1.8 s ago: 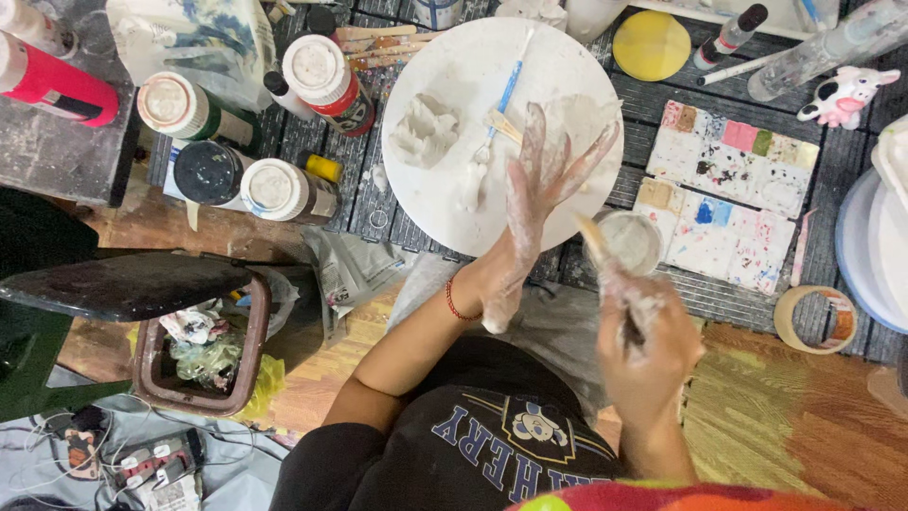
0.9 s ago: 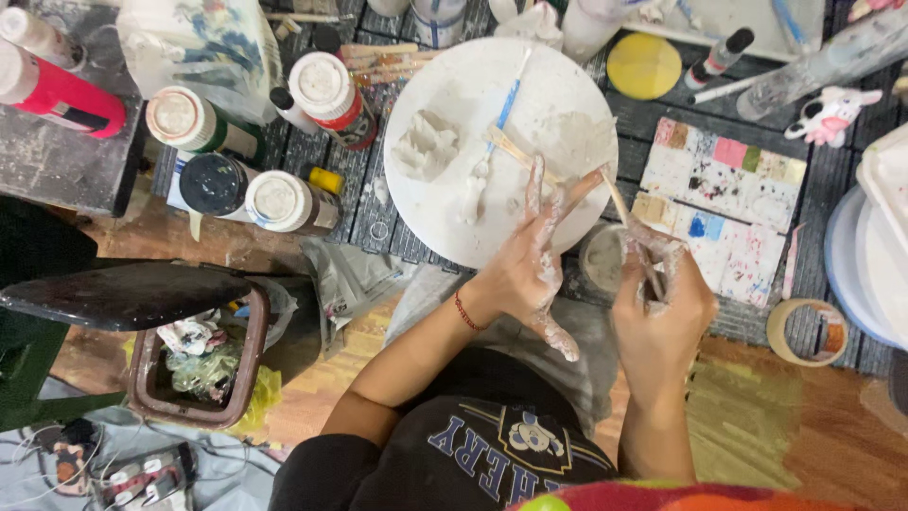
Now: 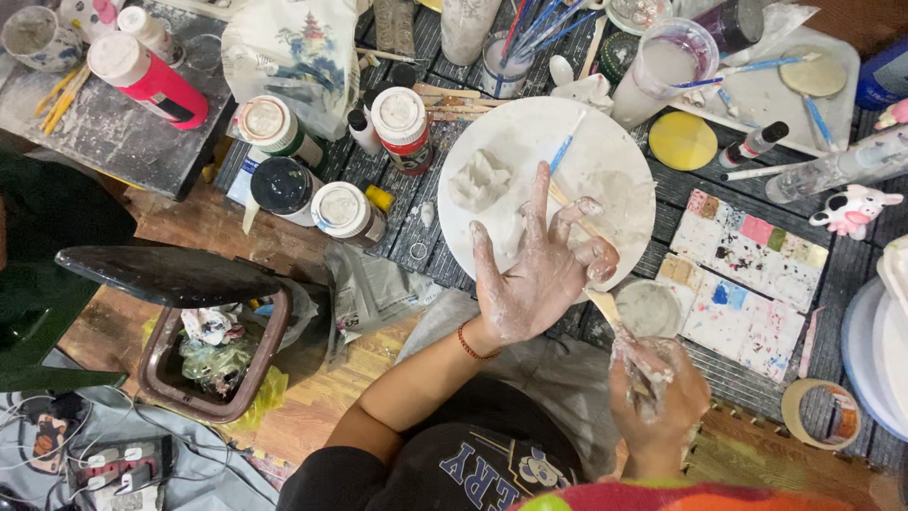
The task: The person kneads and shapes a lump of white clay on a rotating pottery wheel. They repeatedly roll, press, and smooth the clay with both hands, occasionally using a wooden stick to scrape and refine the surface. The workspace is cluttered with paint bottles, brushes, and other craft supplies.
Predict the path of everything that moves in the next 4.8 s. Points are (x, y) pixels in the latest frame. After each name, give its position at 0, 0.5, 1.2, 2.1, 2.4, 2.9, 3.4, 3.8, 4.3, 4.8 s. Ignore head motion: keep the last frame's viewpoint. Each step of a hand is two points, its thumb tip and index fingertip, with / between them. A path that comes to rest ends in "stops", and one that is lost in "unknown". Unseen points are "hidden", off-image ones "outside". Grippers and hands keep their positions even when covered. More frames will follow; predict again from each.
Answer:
wooden sculpting stick: (621, 332) (619, 337) (613, 329) (620, 329) (649, 329) (646, 317) (691, 301) (653, 314) (651, 335) (634, 332)
left hand: (465, 229)/(546, 170) (482, 224)/(585, 176) (524, 265)/(594, 197) (491, 235)/(582, 173) (489, 223)/(575, 174) (487, 234)/(559, 189) (501, 289)/(549, 208) (491, 245)/(567, 204) (488, 229)/(569, 204) (482, 227)/(565, 203)
right hand: (621, 353)/(631, 344) (624, 365)/(633, 352) (624, 355)/(631, 338) (628, 355)/(639, 338) (646, 345)/(657, 337) (646, 332)/(656, 316) (686, 316)/(692, 305) (654, 332)/(664, 321) (656, 344)/(663, 333) (639, 350)/(654, 337)

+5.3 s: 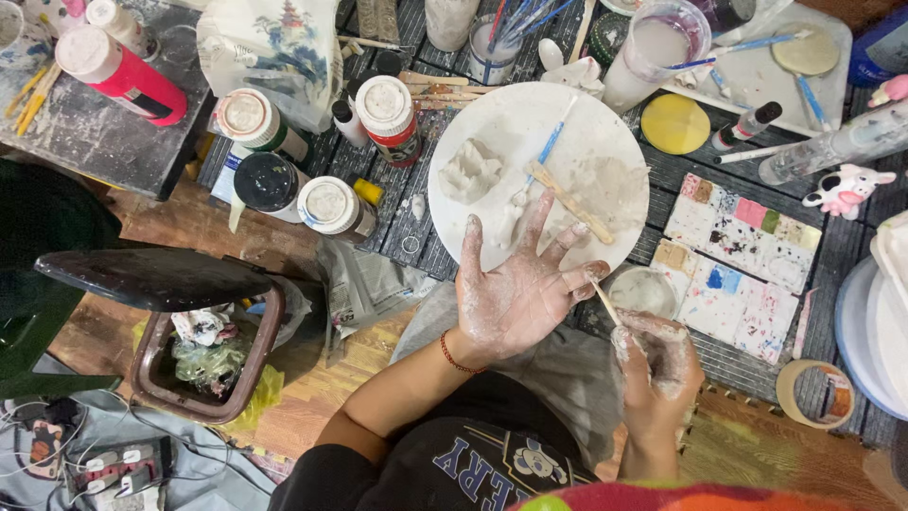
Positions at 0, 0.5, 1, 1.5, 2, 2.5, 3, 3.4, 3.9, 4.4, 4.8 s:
wooden sculpting stick: (619, 321) (592, 319) (618, 292) (635, 290) (653, 290) (614, 296) (635, 276) (597, 320) (596, 302) (646, 276) (593, 315)
left hand: (469, 217)/(550, 192) (479, 266)/(555, 188) (537, 371)/(543, 231) (560, 378)/(545, 239) (499, 328)/(537, 214) (471, 265)/(556, 203) (481, 277)/(543, 199) (477, 217)/(585, 179) (517, 308)/(600, 217) (550, 345)/(598, 236) (574, 348)/(599, 235)
right hand: (625, 336)/(637, 321) (598, 342)/(603, 336) (619, 317)/(634, 297) (638, 307)/(651, 287) (648, 293)/(656, 278) (611, 310)/(621, 297) (638, 293)/(647, 275) (604, 326)/(607, 317) (597, 326)/(611, 314) (641, 293)/(643, 288) (597, 343)/(612, 329)

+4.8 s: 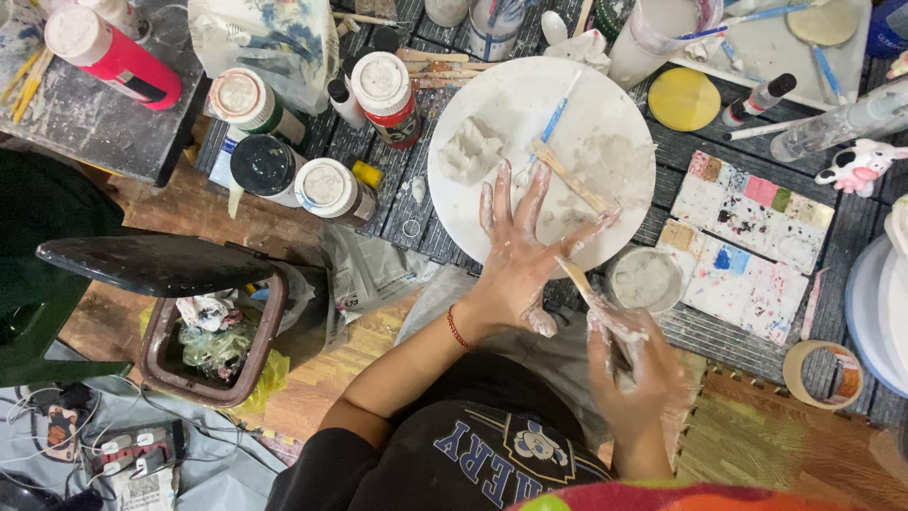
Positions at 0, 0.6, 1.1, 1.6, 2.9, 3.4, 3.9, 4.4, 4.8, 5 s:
wooden sculpting stick: (593, 302) (630, 268) (616, 298) (666, 272) (583, 316) (568, 327) (581, 303) (576, 323) (577, 316) (598, 309)
left hand: (573, 335)/(598, 220) (575, 345)/(592, 228) (490, 245)/(616, 227) (503, 217)/(621, 234) (495, 211)/(623, 153) (465, 184)/(581, 105) (483, 195)/(615, 124) (539, 189)/(646, 157) (564, 199)/(659, 182) (526, 208)/(634, 154)
right hand: (598, 331)/(612, 316) (633, 290)/(639, 277) (623, 317)/(633, 313) (665, 303)/(672, 294) (584, 343)/(598, 327) (564, 342)/(569, 336) (589, 332)/(599, 311) (583, 356)/(597, 338) (588, 341)/(599, 325) (604, 329)/(612, 319)

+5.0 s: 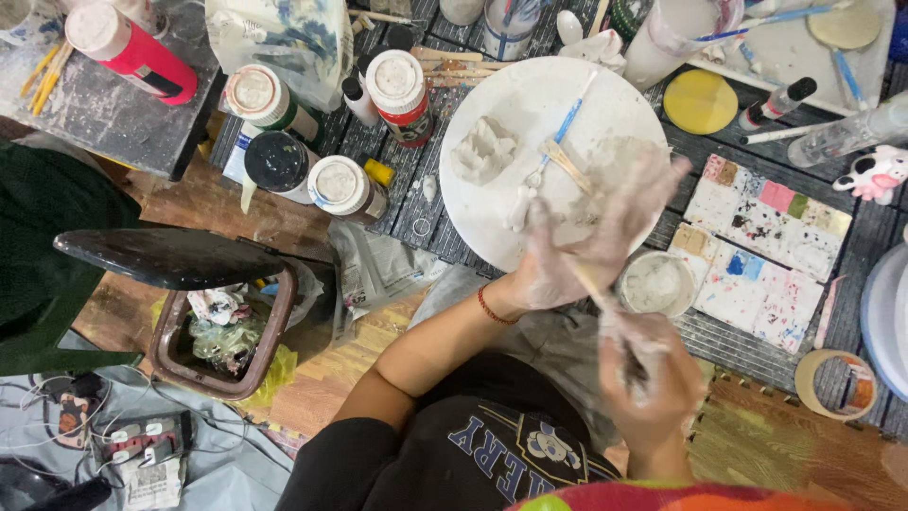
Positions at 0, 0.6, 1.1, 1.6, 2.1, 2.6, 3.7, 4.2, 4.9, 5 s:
wooden sculpting stick: (606, 307) (586, 290) (585, 284) (583, 278) (583, 277) (612, 273) (593, 289) (610, 277) (582, 312) (587, 308)
left hand: (536, 203)/(647, 150) (479, 212)/(604, 128) (472, 213)/(596, 135) (469, 205)/(593, 123) (460, 210)/(600, 126) (470, 221)/(598, 130) (461, 235)/(613, 202) (460, 226)/(605, 139) (529, 215)/(688, 175) (541, 217)/(689, 178)
right hand: (612, 328)/(620, 318) (587, 319)/(599, 299) (590, 313)/(599, 294) (586, 309)/(593, 290) (587, 310)/(598, 293) (599, 288)/(613, 282) (595, 319)/(607, 301) (601, 303)/(626, 292) (589, 335)/(601, 322) (598, 336)/(609, 317)

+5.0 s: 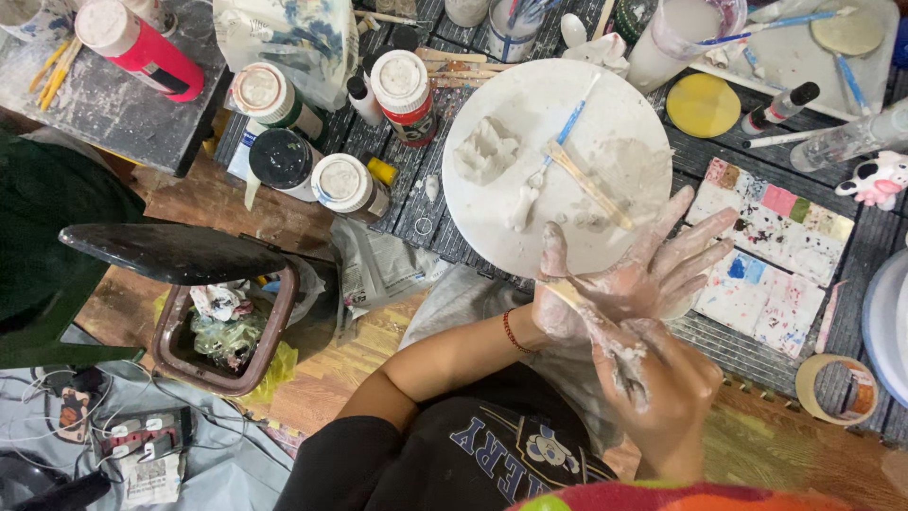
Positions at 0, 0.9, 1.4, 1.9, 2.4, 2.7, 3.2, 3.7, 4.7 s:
wooden sculpting stick: (592, 317) (616, 311) (616, 307) (618, 309) (652, 312) (647, 334) (645, 311) (657, 323) (651, 318)
left hand: (547, 225)/(695, 188) (572, 250)/(699, 201) (567, 248)/(692, 202) (568, 249)/(694, 204) (582, 242)/(697, 217) (569, 218)/(722, 251) (599, 289)/(648, 323) (598, 303)/(655, 320) (626, 273)/(630, 268)
right hand: (602, 345)/(614, 326) (617, 330)/(627, 322) (615, 332)/(631, 318) (618, 331)/(632, 320) (654, 329)/(668, 316) (648, 363)/(666, 344) (687, 335)/(681, 311) (681, 339)/(688, 322) (675, 350)/(682, 332)

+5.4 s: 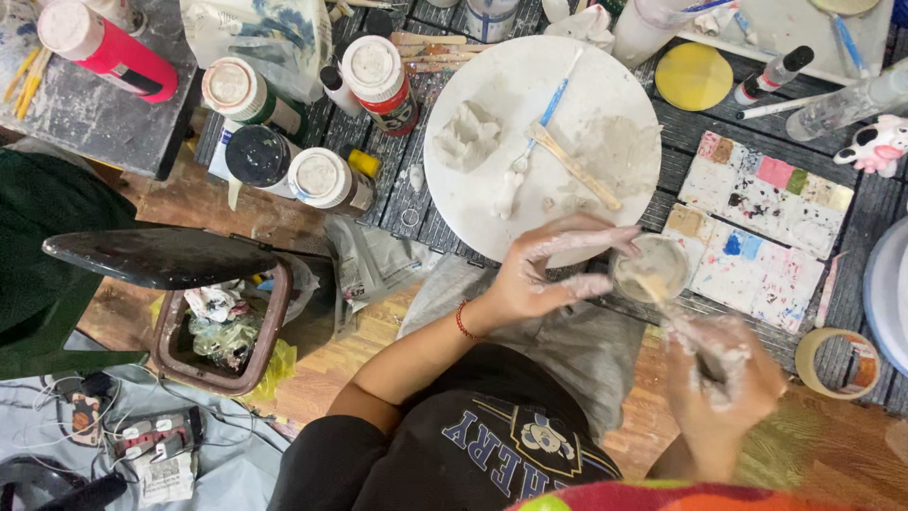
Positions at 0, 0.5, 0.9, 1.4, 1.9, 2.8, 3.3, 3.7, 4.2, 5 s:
wooden sculpting stick: (674, 315) (637, 330) (641, 325) (640, 322) (661, 309) (618, 292) (567, 297) (599, 247) (544, 260) (578, 302)
left hand: (608, 291)/(625, 234) (623, 307)/(623, 257) (620, 296)/(620, 248) (602, 286)/(608, 267) (501, 203)/(506, 188) (457, 130)/(455, 92) (433, 154)/(518, 93) (579, 243)/(595, 218) (555, 266)/(565, 259) (593, 317)/(579, 295)
right hand: (679, 326)/(688, 326) (631, 330)/(650, 331) (637, 327)/(657, 328) (644, 326)/(669, 327) (653, 316)/(677, 321) (618, 304)/(638, 294) (571, 299)/(577, 286) (701, 243)/(620, 244) (788, 248)/(712, 135) (856, 264)/(793, 118)

